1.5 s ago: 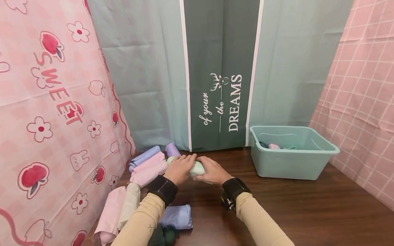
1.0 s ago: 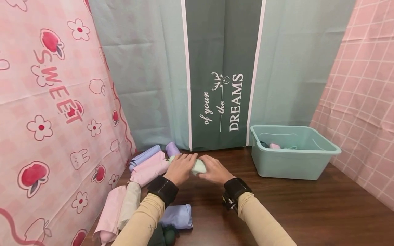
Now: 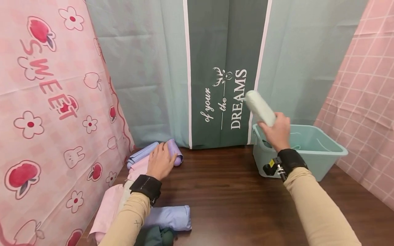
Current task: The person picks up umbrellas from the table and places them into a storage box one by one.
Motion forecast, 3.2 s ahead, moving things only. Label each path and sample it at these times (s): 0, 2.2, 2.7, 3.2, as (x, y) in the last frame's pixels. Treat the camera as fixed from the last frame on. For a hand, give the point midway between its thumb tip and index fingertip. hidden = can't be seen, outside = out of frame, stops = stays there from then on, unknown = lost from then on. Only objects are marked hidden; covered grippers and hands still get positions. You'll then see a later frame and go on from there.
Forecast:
mint green folded umbrella: (262, 110) hidden hidden (275, 143)

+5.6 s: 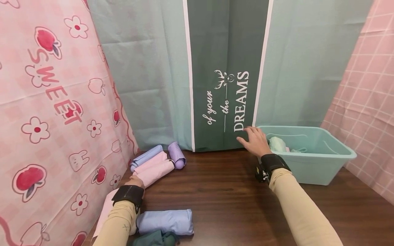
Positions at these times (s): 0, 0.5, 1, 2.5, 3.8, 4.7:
cream white folded umbrella: hidden hidden (149, 188) (187, 170) (199, 167) (224, 132)
right hand: (247, 135) (248, 135) (249, 135) (218, 152) (202, 172) (230, 138)

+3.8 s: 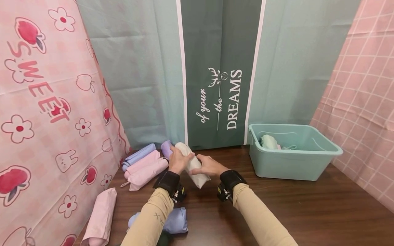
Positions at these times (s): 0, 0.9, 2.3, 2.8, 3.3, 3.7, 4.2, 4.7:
cream white folded umbrella: (193, 165) (218, 131) hidden (262, 136) (262, 137) (262, 138) (266, 140) (266, 140)
left hand: (187, 152) (171, 144) (160, 149) (162, 149) (162, 149) (161, 148) (159, 147) (155, 151)
right hand: (195, 170) (223, 136) unknown

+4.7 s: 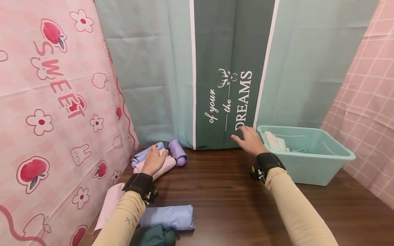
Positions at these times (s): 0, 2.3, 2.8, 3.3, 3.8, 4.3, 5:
pink folded umbrella: (110, 208) (119, 200) (142, 171) (177, 155) (200, 162) (212, 167) (216, 166)
left hand: (164, 149) (130, 184) (153, 162) (188, 154) (221, 175) (229, 186) (233, 187)
right hand: (240, 133) (237, 155) (238, 154) (237, 152) (222, 157) (217, 162) (218, 163)

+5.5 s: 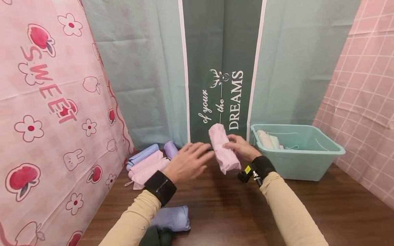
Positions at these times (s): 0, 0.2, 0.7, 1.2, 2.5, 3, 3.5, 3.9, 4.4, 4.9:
pink folded umbrella: (223, 148) (236, 140) (268, 127) (284, 126) hidden hidden (281, 140) (282, 141) stops
left hand: (213, 161) (193, 145) (162, 146) (157, 149) (161, 149) (162, 150) (163, 150) (165, 151) (166, 167) (182, 201)
right hand: (229, 144) (241, 135) (277, 122) (294, 121) unknown

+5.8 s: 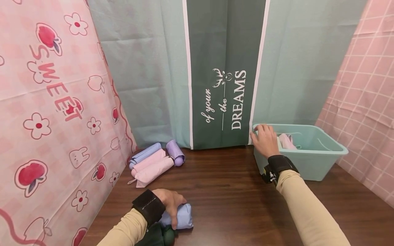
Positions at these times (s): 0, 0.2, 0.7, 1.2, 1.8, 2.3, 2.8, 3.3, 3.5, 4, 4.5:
light blue folded umbrella: (167, 216) (167, 216) (176, 198) (189, 180) (200, 167) (209, 162) (212, 162) (212, 163) (213, 162) (220, 153) (238, 140)
left hand: (183, 220) (183, 221) (189, 203) (199, 185) (211, 178) (219, 175) (222, 179) (222, 179) (223, 177) (217, 167) (196, 156)
right hand: (259, 132) (260, 132) (259, 133) (251, 135) (230, 150) (215, 154) (214, 157) (215, 157) (214, 156) (223, 148) (242, 136)

